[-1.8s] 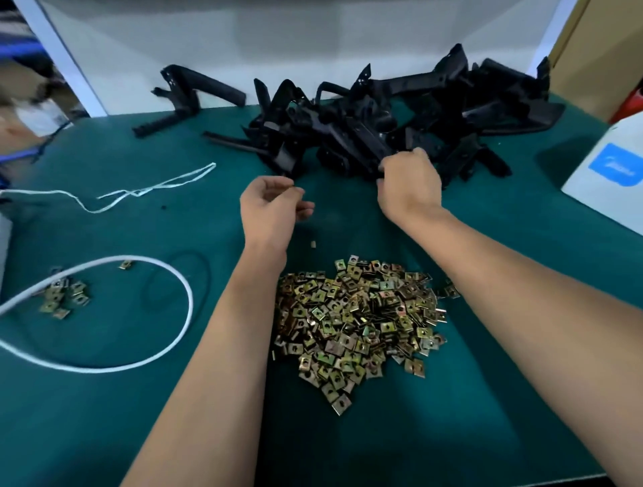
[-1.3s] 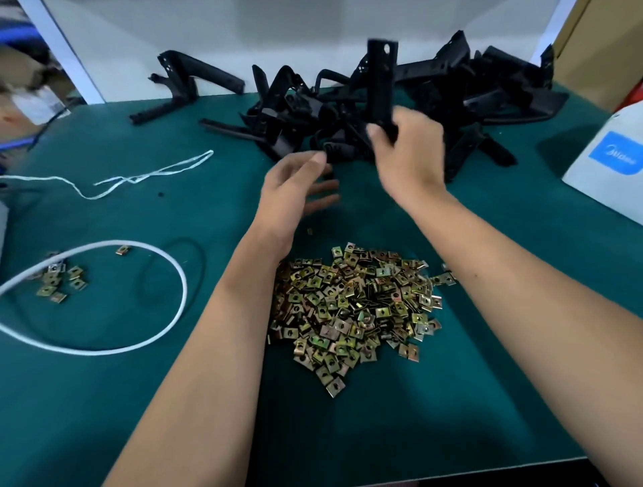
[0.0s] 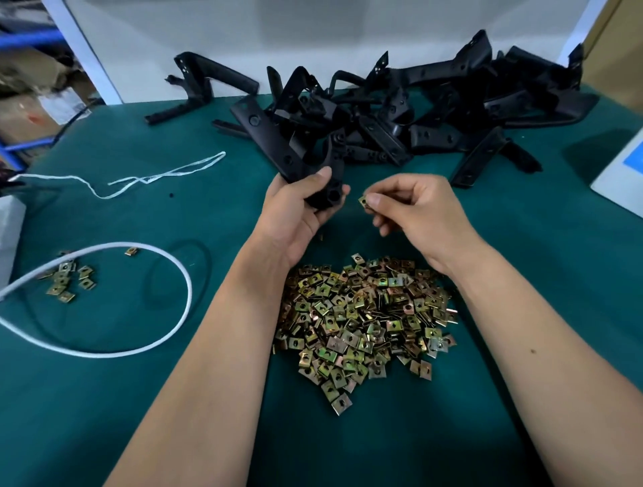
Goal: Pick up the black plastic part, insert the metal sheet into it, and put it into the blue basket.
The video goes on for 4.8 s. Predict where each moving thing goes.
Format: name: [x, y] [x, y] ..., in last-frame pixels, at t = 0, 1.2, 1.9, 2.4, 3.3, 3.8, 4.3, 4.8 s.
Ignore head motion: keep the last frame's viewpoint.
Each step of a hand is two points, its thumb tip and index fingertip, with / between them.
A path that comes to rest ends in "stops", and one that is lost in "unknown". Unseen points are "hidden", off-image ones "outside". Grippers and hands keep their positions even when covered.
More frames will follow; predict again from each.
black angled plastic part: [296, 167] [315, 171] [314, 174] [326, 177] [283, 152] [293, 166] [317, 176] [319, 178]
small brass metal clip: [365, 203] [367, 188] [364, 185] [359, 193] [308, 196] [323, 187] [348, 200] [352, 202]
small brass metal clip: hidden hidden hidden hidden [342, 235] [358, 200] [374, 176] [373, 176]
left hand: [327, 175]/[323, 166] [345, 189]/[343, 172] [343, 188]/[340, 172] [350, 193]/[349, 176] [290, 172]/[294, 173] [307, 174]/[312, 171] [332, 185]/[339, 179] [337, 187]/[345, 182]
right hand: [370, 200]/[365, 196] [372, 189]/[370, 180] [372, 186]/[365, 188] [366, 194]/[363, 203] [343, 236]/[339, 229] [366, 197]/[355, 196] [378, 175]/[372, 183] [376, 176]/[370, 184]

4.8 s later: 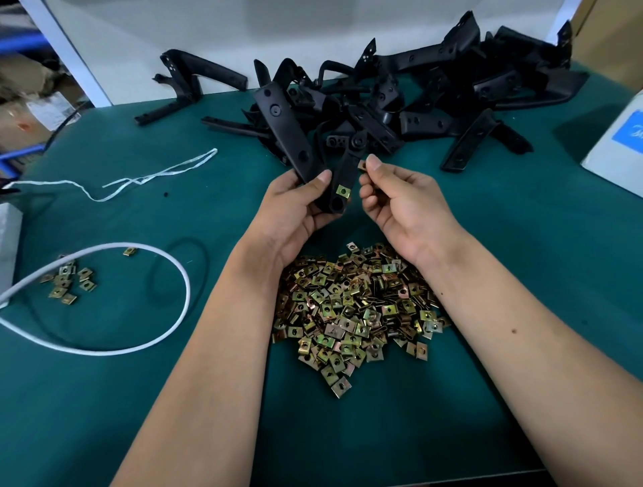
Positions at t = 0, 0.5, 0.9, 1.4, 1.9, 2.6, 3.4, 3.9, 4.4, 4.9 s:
black angled plastic part: [309, 169] [316, 171] [316, 168] [328, 166] [478, 131] outside outside hidden hidden hidden
black angled plastic part: hidden hidden hidden hidden hidden hidden hidden [387, 123] [316, 135] [277, 88]
left hand: [328, 178]/[335, 172] [336, 182]/[338, 180] [336, 180]/[337, 175] [354, 189]/[345, 180] [487, 177]/[490, 167] outside outside [429, 173]/[433, 165] [293, 180]/[298, 177] [285, 144]/[291, 121]
right hand: [365, 164]/[360, 172] [364, 164]/[363, 178] [369, 159]/[362, 175] [356, 168]/[362, 180] [487, 142]/[495, 170] outside outside [438, 160]/[435, 166] [328, 168]/[319, 169] [333, 225]/[350, 218]

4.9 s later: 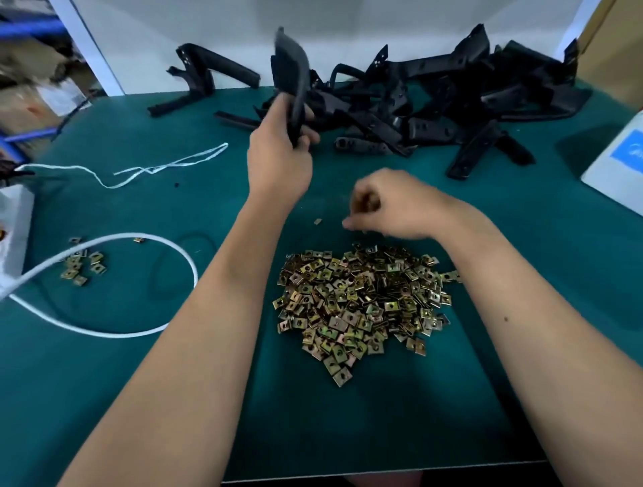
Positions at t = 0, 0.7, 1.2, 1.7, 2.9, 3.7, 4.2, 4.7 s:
black angled plastic part: [294, 88] [312, 191] [322, 194] [325, 194] [336, 194] [328, 195] [330, 193] [342, 197]
small brass metal clip: hidden [370, 187] [363, 187] [359, 192] [357, 202] [351, 185] [360, 197] [368, 209]
left hand: [298, 143]/[305, 121] [343, 197]/[313, 196] [353, 202]/[333, 193] [355, 203]/[335, 194] [361, 207]/[326, 199] [347, 180]/[326, 185] [349, 189]/[336, 187] [360, 202]/[341, 187]
right hand: [339, 224]/[356, 218] [369, 196]/[361, 182] [370, 188]/[358, 175] [366, 191]/[361, 184] [359, 197]/[356, 178] [365, 232]/[372, 226] [377, 180]/[371, 177] [371, 174]/[363, 182]

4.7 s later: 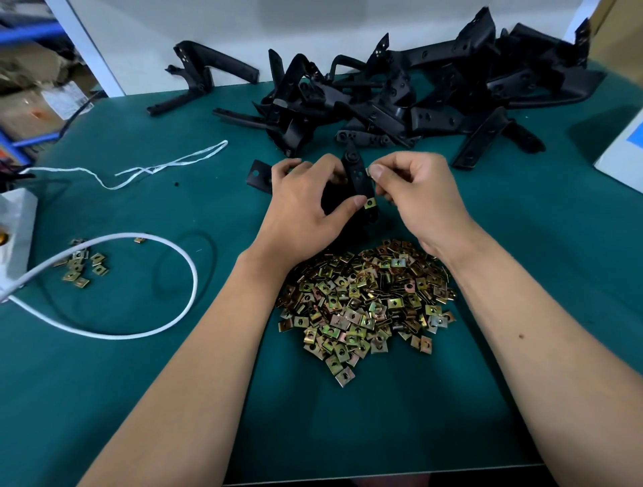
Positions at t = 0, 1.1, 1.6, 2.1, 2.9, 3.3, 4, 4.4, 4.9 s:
black angled plastic part: [342, 191] [353, 186] [350, 184] [331, 182] [512, 139] outside outside outside hidden
small brass metal clip: [370, 203] [375, 201] [367, 191] [359, 181] hidden hidden hidden hidden hidden
small brass metal clip: [369, 172] [373, 169] [362, 170] [339, 162] [517, 130] hidden hidden hidden hidden
left hand: [361, 195]/[342, 181] [364, 189]/[357, 184] [360, 186]/[347, 193] [350, 175]/[340, 187] [522, 128]/[490, 156] outside outside outside [514, 162]/[533, 152]
right hand: [372, 166]/[364, 175] [375, 158]/[374, 170] [379, 156]/[384, 193] [356, 190]/[357, 176] [518, 160]/[508, 147] outside outside outside [501, 180]/[492, 167]

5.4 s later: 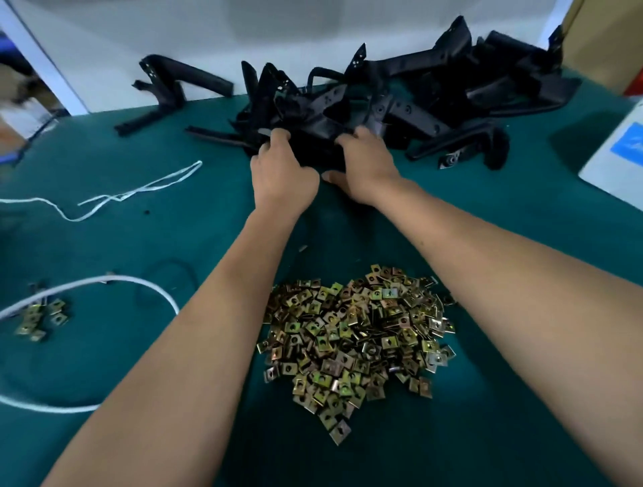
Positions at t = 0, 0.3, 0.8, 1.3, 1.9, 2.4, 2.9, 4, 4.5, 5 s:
black angled plastic part: [316, 149] [313, 132] [308, 207] [271, 195] [282, 199] [286, 198] [291, 198] [306, 190] [274, 193] [291, 200]
small brass metal clip: hidden hidden hidden [351, 284] [340, 213] [335, 210] [336, 211] [348, 207] [314, 216] [328, 220]
small brass metal clip: hidden hidden hidden hidden hidden hidden hidden hidden [373, 275] [347, 198]
left hand: [301, 177]/[289, 144] [293, 151]/[292, 155] [325, 203]/[325, 194] [297, 190]/[285, 176] [315, 192]/[299, 179] [322, 193]/[301, 175] [325, 196]/[301, 174] [339, 210]/[309, 173] [310, 194]/[283, 180] [325, 198]/[308, 186]
right hand: [326, 172]/[338, 141] [358, 142]/[347, 142] [350, 201]/[346, 180] [349, 279]/[356, 273] [341, 213]/[334, 187] [337, 213]/[349, 193] [338, 216]/[341, 197] [351, 207]/[362, 199] [369, 270]/[372, 268] [353, 203]/[350, 196]

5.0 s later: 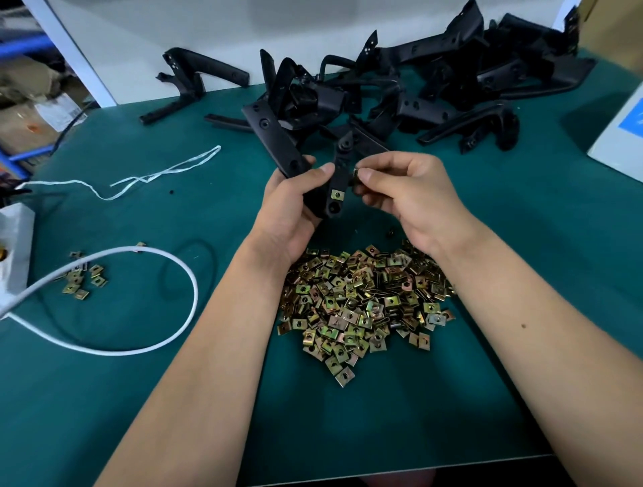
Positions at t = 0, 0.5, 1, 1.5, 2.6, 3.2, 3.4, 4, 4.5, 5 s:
black angled plastic part: [303, 176] [306, 175] [309, 176] [318, 175] [316, 166] [347, 159] [420, 133] outside outside outside
small brass metal clip: [338, 195] [342, 199] [342, 199] [350, 203] hidden hidden hidden hidden hidden hidden
small brass metal clip: [356, 174] [354, 170] [358, 170] [356, 171] [357, 153] hidden hidden hidden hidden hidden
left hand: [334, 173]/[319, 164] [340, 177]/[323, 164] [341, 176]/[323, 165] [349, 179]/[331, 164] [336, 180]/[320, 157] [367, 189]/[353, 150] [451, 158]/[428, 120] outside outside outside
right hand: [361, 178]/[358, 172] [356, 175]/[359, 168] [358, 178]/[360, 168] [358, 176]/[368, 163] [342, 184]/[353, 178] [371, 175]/[384, 156] [435, 152]/[449, 132] outside outside outside

